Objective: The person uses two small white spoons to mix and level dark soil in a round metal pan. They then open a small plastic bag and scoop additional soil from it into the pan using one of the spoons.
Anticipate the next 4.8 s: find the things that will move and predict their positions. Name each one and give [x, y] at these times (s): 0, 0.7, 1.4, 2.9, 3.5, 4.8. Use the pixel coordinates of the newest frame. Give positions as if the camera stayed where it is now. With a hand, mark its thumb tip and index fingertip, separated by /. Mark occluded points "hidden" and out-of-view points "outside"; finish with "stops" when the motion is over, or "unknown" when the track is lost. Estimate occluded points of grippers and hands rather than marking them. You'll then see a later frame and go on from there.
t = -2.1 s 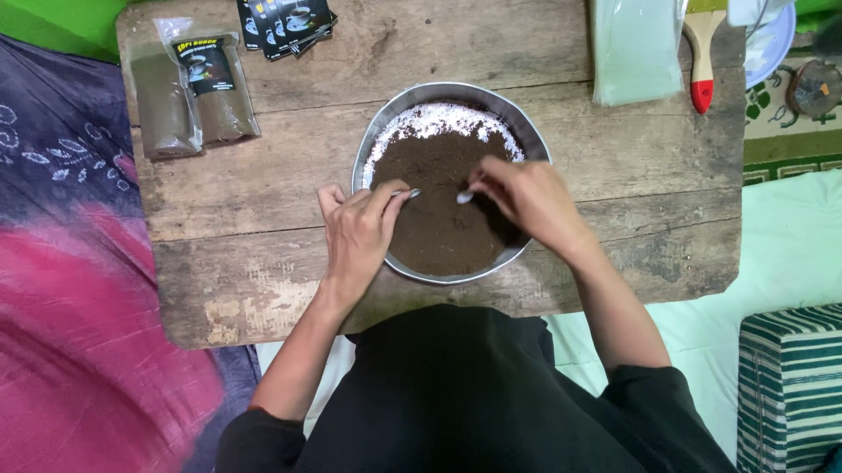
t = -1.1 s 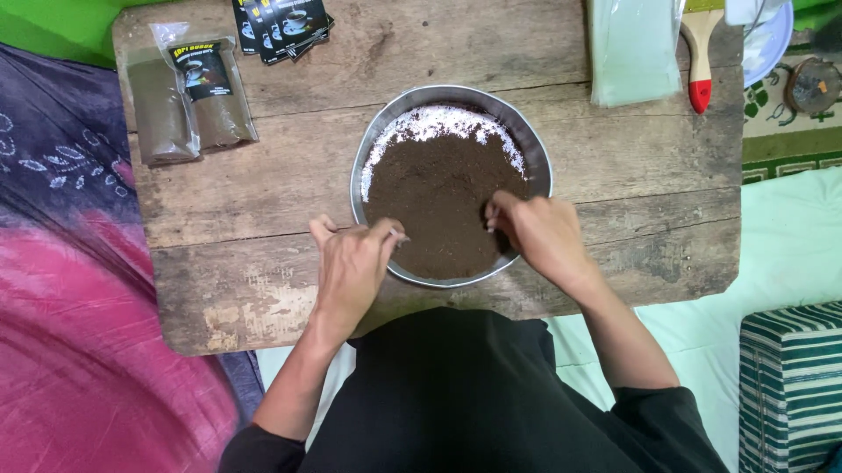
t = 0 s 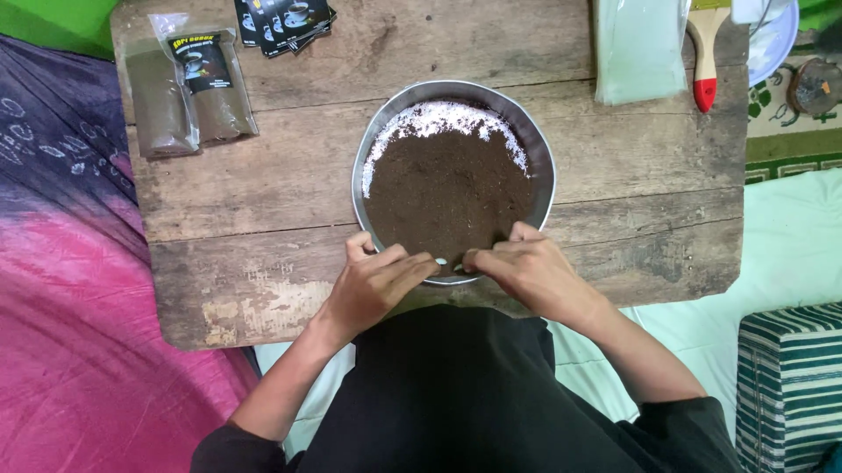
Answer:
small white plastic spoon: [435, 261] [429, 261] hidden [429, 245] [426, 261] [412, 192]
small white plastic spoon: [463, 267] [467, 261] hidden hidden hidden [476, 169]
left hand: [422, 269]/[432, 267] [431, 259]/[431, 257] [424, 228]/[426, 229] [424, 244]/[425, 241] [423, 264]/[425, 261] [409, 194]/[409, 180]
right hand: [475, 259]/[472, 268] [476, 248]/[479, 254] [453, 220]/[458, 223] [453, 245]/[462, 249] [472, 259]/[484, 263] [477, 170]/[477, 159]

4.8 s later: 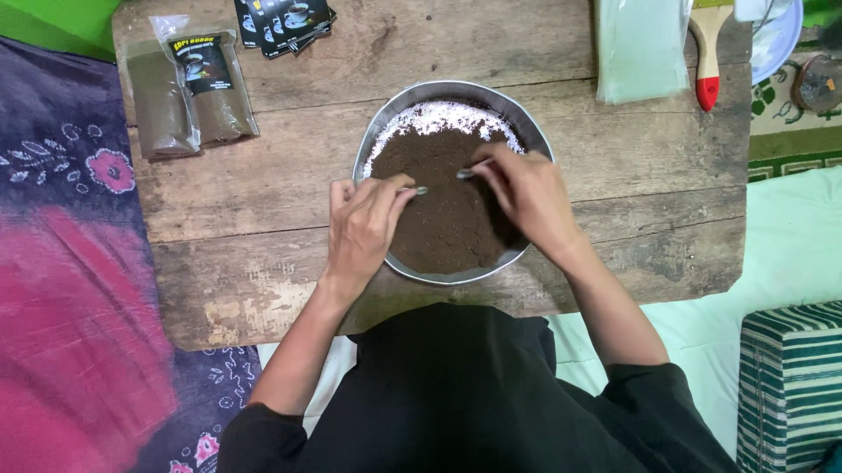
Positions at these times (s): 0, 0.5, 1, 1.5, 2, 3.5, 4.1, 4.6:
small white plastic spoon: [412, 191] [415, 196] [407, 193] [403, 171] [409, 188] [390, 139] stops
small white plastic spoon: [475, 167] [473, 191] [473, 193] [496, 144] [481, 135] stops
left hand: [409, 193]/[409, 180] [413, 199]/[418, 183] [412, 196]/[410, 178] [400, 167]/[398, 153] [405, 186]/[396, 164] [429, 236]/[416, 239] [414, 163]/[429, 120] [419, 173]/[415, 134]
right hand: [477, 170]/[477, 159] [473, 193]/[467, 171] [470, 199]/[465, 175] [500, 143]/[504, 112] [521, 169]/[526, 161] [505, 193]/[517, 190] [458, 169]/[437, 129] [478, 255]/[442, 165]

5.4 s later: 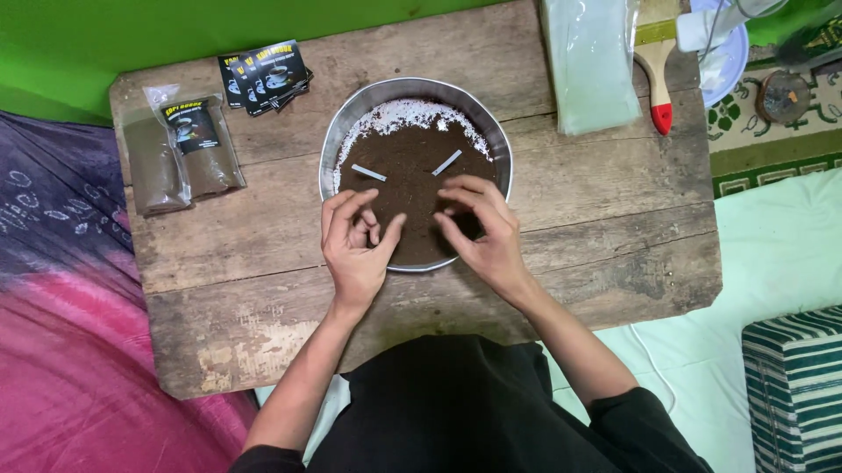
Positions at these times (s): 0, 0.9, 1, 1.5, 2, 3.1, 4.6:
small clear plastic bag: hidden hidden hidden [584, 71] [585, 99] [522, 274] [486, 338]
left hand: [403, 218]/[373, 191] [410, 270]/[394, 272] [414, 270]/[394, 270] [405, 272]/[393, 246] [403, 270]/[394, 246] [485, 315]/[480, 295] [457, 362]/[452, 372]
right hand: [434, 214]/[438, 191] [451, 265]/[457, 263] [449, 264]/[457, 259] [582, 125]/[580, 101] [570, 150]/[563, 150] [489, 317]/[500, 309] [462, 364]/[473, 364]

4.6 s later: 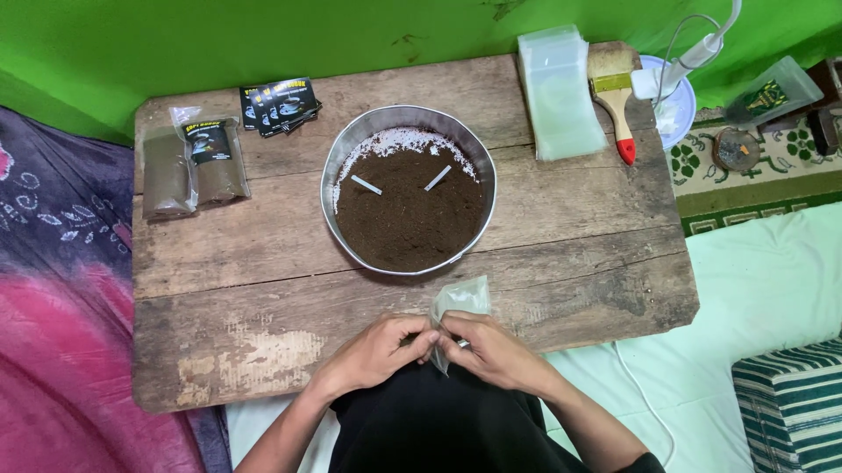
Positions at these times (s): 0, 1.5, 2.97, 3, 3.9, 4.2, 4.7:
small clear plastic bag: [460, 311] [424, 333] [400, 321] [400, 321] [407, 318] [390, 313] [360, 298]
left hand: [433, 339]/[429, 354] [460, 351]/[437, 314] [424, 322]/[423, 284] [425, 323]/[423, 283] [422, 350]/[418, 281] [413, 341]/[411, 275] [382, 329]/[374, 266]
right hand: [438, 342]/[449, 348] [458, 337]/[455, 333] [409, 334]/[402, 316] [409, 336]/[402, 316] [425, 343]/[422, 305] [423, 322]/[418, 310] [425, 282]/[432, 275]

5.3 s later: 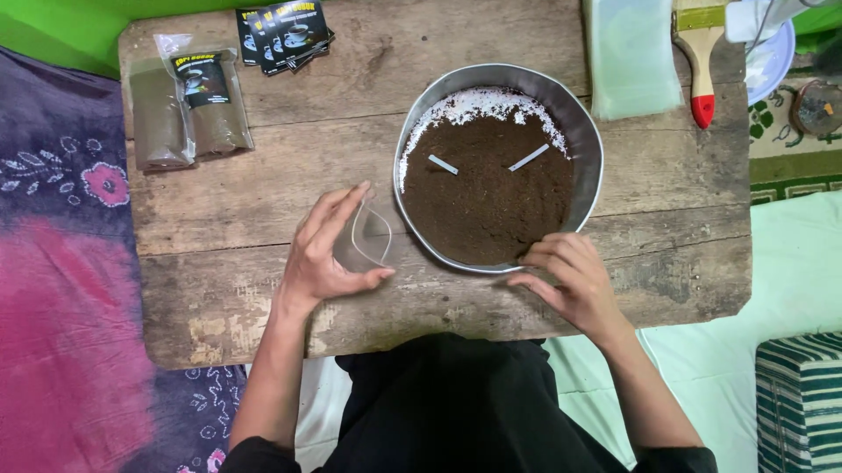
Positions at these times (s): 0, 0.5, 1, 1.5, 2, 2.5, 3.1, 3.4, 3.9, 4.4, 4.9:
small white plastic spoon: [528, 158] [528, 158] [527, 148] [507, 150] [501, 158] [423, 197] [473, 187] [486, 186] [487, 172] [507, 180] [499, 165]
small clear plastic bag: [363, 239] [364, 206] [368, 214] [366, 219] [403, 222] [417, 230] [364, 239] [368, 225] [371, 220] [375, 233] [402, 223]
left hand: [397, 269]/[368, 187] [393, 241]/[379, 154] [401, 246]/[364, 192] [406, 262]/[372, 180] [429, 245]/[415, 188] [441, 249]/[424, 192] [409, 266]/[364, 213] [409, 252]/[359, 193] [406, 248]/[368, 184] [406, 262]/[371, 204] [425, 244]/[413, 190]
right hand: [513, 271]/[520, 260] [523, 160]/[539, 129] [523, 157]/[526, 148] [524, 150]/[525, 145] [536, 151]/[538, 144] [442, 209]/[446, 203] [519, 196]/[523, 196] [522, 193]/[524, 193] [497, 177]/[500, 169] [524, 184]/[523, 179] [517, 162]/[517, 155]

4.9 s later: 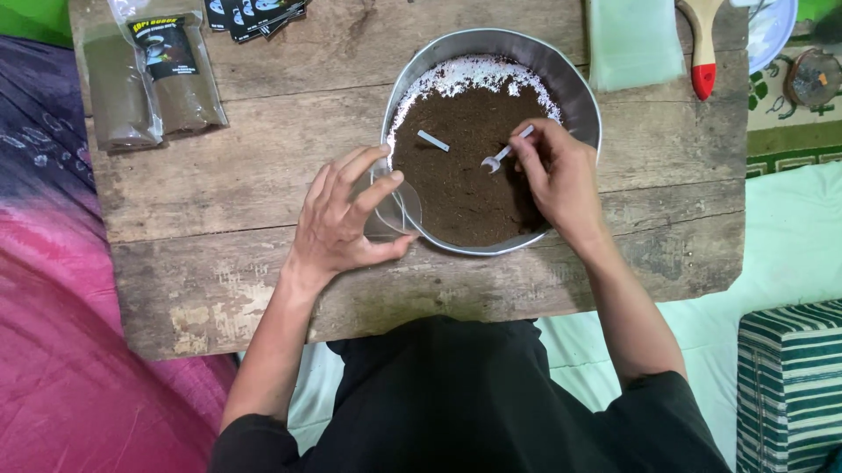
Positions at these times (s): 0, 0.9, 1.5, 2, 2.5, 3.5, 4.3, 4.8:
small white plastic spoon: [507, 150] [427, 210] [525, 160] [523, 154] [483, 183] [516, 161] [508, 146] [499, 156]
small clear plastic bag: [393, 209] [404, 213] [356, 222] [335, 243] [390, 211] [372, 214] [397, 217] [407, 218]
left hand: [418, 230]/[406, 174] [423, 232]/[411, 172] [402, 240]/[349, 189] [377, 260]/[309, 237] [418, 253]/[389, 177] [408, 233]/[373, 179] [417, 239]/[408, 177] [424, 236]/[416, 178]
right hand: [513, 140]/[513, 134] [434, 213]/[434, 207] [527, 160]/[542, 151] [521, 154]/[533, 142] [480, 190]/[500, 189] [520, 162]/[534, 135] [506, 153]/[517, 119] [510, 153]/[531, 113]

